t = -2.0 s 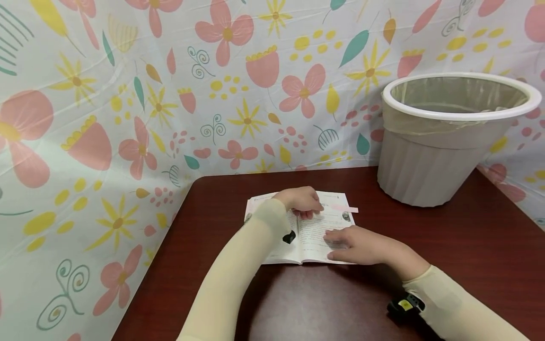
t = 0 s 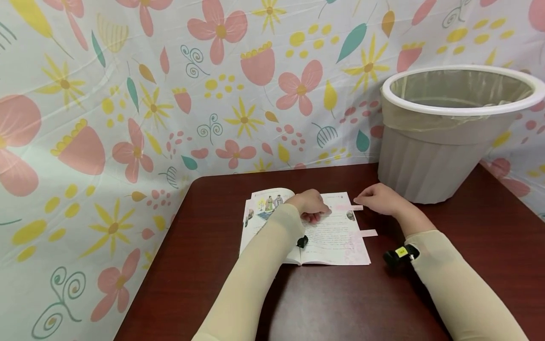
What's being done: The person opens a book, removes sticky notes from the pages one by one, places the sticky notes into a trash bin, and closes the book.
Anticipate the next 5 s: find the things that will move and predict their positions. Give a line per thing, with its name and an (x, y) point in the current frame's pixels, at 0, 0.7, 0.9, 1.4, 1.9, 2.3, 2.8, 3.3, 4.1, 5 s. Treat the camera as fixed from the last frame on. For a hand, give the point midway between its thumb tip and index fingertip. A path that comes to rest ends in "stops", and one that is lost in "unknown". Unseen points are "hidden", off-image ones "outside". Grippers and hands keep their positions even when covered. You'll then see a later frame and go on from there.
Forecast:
pink sticky note: (349, 207) (346, 205) (343, 204) (341, 205) (340, 205) (341, 207) (341, 210) (340, 212) (337, 214) (355, 183)
right hand: (364, 201) (362, 198) (358, 198) (353, 201) (351, 204) (351, 205) (350, 208) (350, 210) (349, 213) (363, 171)

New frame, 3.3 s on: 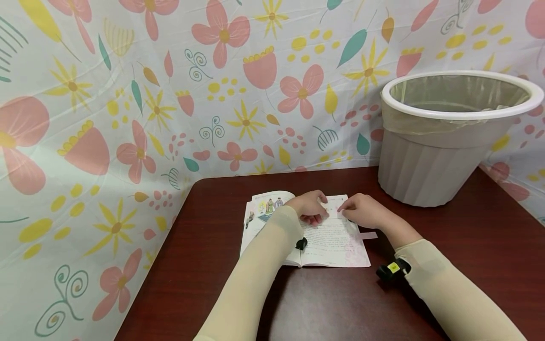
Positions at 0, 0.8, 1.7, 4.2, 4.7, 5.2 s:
pink sticky note: (340, 214) (338, 215) (355, 184) hidden hidden hidden
right hand: (350, 213) (350, 215) (363, 173) unknown

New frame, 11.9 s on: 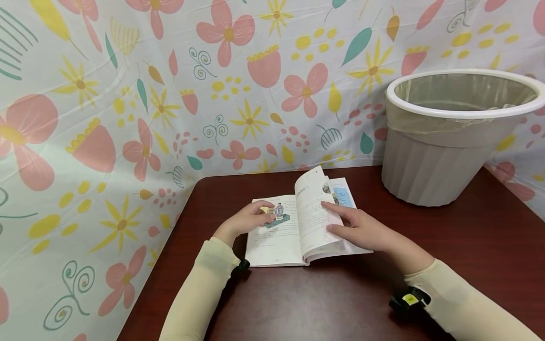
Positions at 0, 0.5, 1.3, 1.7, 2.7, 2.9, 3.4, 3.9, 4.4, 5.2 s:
pink sticky note: hidden hidden (353, 223) (353, 223) (353, 223) (353, 223) (353, 223) (353, 223) (353, 223) (372, 232)
left hand: (284, 212) (281, 210) (260, 208) (263, 211) (278, 213) (293, 215) (324, 215) (343, 219) (349, 226) (349, 225)
right hand: (334, 215) (322, 210) unknown

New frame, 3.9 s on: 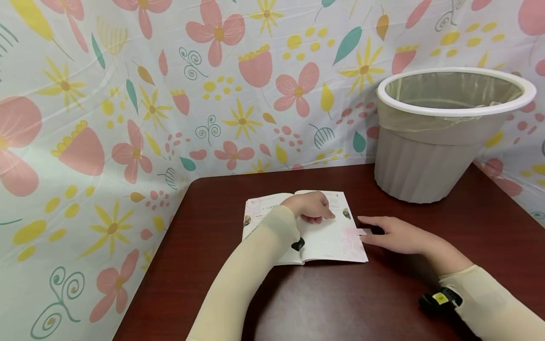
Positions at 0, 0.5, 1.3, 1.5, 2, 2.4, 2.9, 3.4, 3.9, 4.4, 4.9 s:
pink sticky note: (359, 231) (359, 231) (361, 232) (360, 231) (356, 230) (353, 233) (350, 239) (348, 243) (350, 243) (362, 233) (397, 166)
right hand: (368, 227) (372, 226) (377, 230) (375, 229) (368, 228) (363, 234) (359, 240) (357, 243) (359, 238) (368, 225) (400, 151)

